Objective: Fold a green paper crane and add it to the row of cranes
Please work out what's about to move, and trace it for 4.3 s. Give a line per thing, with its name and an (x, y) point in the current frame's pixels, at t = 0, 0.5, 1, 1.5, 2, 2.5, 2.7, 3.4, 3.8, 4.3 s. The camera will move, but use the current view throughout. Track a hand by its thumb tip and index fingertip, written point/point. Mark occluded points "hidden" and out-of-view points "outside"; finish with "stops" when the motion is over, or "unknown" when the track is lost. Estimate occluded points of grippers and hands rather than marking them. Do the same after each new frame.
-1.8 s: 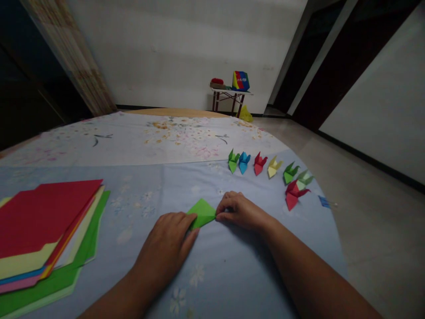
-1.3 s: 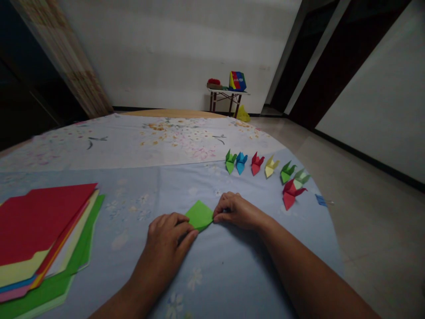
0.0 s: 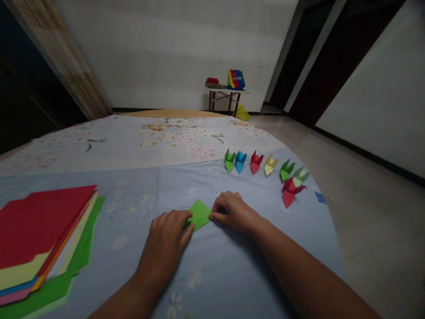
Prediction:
left hand: (192, 227)/(194, 221) (186, 236)/(199, 226) (187, 239)/(200, 226) (186, 239)/(199, 226) (185, 240)/(199, 226) (186, 241)/(199, 227) (186, 241)/(199, 227) (184, 241)/(199, 227) (176, 246)/(195, 229) (192, 238)/(197, 227)
right hand: (211, 217)/(215, 215) (220, 207)/(222, 210) (217, 217)/(218, 216) (213, 214)/(219, 213) (219, 211)/(222, 211) (204, 221)/(210, 201) (211, 219)/(215, 200) (211, 221)/(214, 202) (214, 220)/(214, 203) (202, 218)/(197, 196)

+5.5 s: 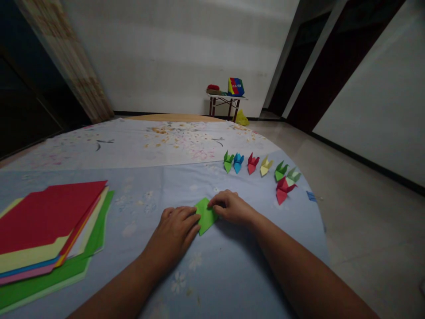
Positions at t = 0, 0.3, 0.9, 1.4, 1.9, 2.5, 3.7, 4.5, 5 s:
left hand: (198, 226)/(203, 219) (199, 226)/(202, 218) (199, 228)/(202, 220) (200, 230)/(204, 219) (199, 231)/(206, 217) (201, 230)/(209, 219) (206, 226)/(210, 220) (205, 229)/(209, 220) (205, 229)/(207, 217)
right hand: (217, 208)/(208, 209) (223, 212)/(210, 210) (215, 214)/(210, 209) (208, 210)/(208, 208) (207, 210)/(209, 208) (207, 210)/(210, 208) (207, 209)/(209, 207) (206, 217)/(209, 203) (207, 214)/(209, 204)

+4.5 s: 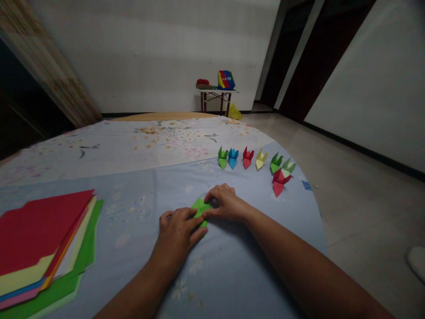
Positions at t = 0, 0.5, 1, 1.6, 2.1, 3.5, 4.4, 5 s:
left hand: (203, 230)/(207, 220) (203, 230)/(205, 217) (204, 230)/(205, 216) (204, 230)/(205, 216) (202, 227)/(204, 215) (192, 262)/(205, 232) (194, 267)/(206, 238) (200, 275)/(209, 237)
right hand: (203, 217)/(206, 203) (205, 215)/(206, 203) (208, 207)/(206, 204) (211, 203)/(208, 203) (208, 206)/(207, 201) (205, 213)/(204, 207) (203, 224)/(204, 207) (203, 223)/(206, 204)

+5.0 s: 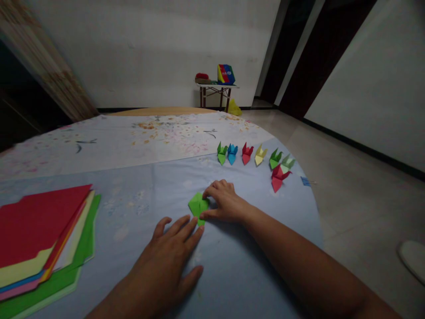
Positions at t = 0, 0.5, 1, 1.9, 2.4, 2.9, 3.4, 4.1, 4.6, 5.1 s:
left hand: (198, 268)/(208, 231) (196, 272)/(207, 233) (192, 266)/(205, 228) (192, 231)/(202, 224) (194, 237)/(204, 228) (197, 246)/(209, 226) (191, 245)/(201, 235) (193, 228)/(202, 218) (192, 221)/(196, 215) (192, 223)/(198, 218)
right hand: (202, 217)/(205, 199) (200, 219)/(208, 213) (200, 219)/(208, 214) (206, 216)/(208, 214) (204, 220)/(208, 214) (204, 218)/(208, 214) (204, 217)/(208, 214) (203, 217)/(199, 211) (201, 215)/(197, 209) (199, 220)/(197, 216)

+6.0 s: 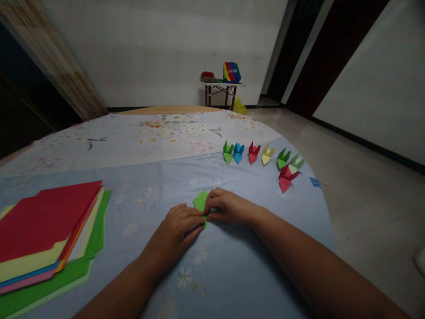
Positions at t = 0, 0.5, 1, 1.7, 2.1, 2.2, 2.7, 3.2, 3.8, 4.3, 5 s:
green folded origami paper: (202, 206) (202, 206) (201, 206) (201, 205) (201, 205) (202, 206) (202, 208) (203, 208) (203, 215) (195, 210) (195, 213)
left hand: (202, 228)/(210, 224) (199, 236)/(211, 230) (194, 237)/(208, 222) (193, 241)/(210, 228) (189, 242)/(209, 221) (187, 240)/(206, 216) (184, 241)/(206, 223) (193, 225)/(202, 219) (194, 215)/(195, 206) (195, 206)/(196, 203) (194, 205)/(196, 201)
right hand: (209, 220)/(205, 217) (208, 215)/(205, 215) (205, 217)/(206, 215) (206, 220)/(206, 214) (208, 217)/(206, 214) (208, 216)/(206, 213) (207, 214)/(203, 208) (206, 204)/(206, 194) (204, 209)/(201, 198) (198, 200)/(199, 190) (197, 204)/(198, 199)

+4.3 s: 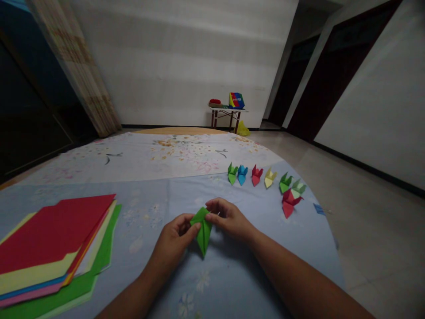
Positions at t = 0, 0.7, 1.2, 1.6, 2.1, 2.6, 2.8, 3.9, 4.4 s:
green folded origami paper: (203, 229) (202, 232) (202, 234) (201, 237) (203, 236) (206, 237) stops
right hand: (206, 219)/(206, 209) (205, 223)/(205, 218) (205, 221)/(205, 219) (203, 226)/(204, 220) (206, 220)/(206, 218) (209, 224)/(208, 222) (210, 225)/(208, 224) (211, 223)/(206, 218) (206, 223)/(207, 225)

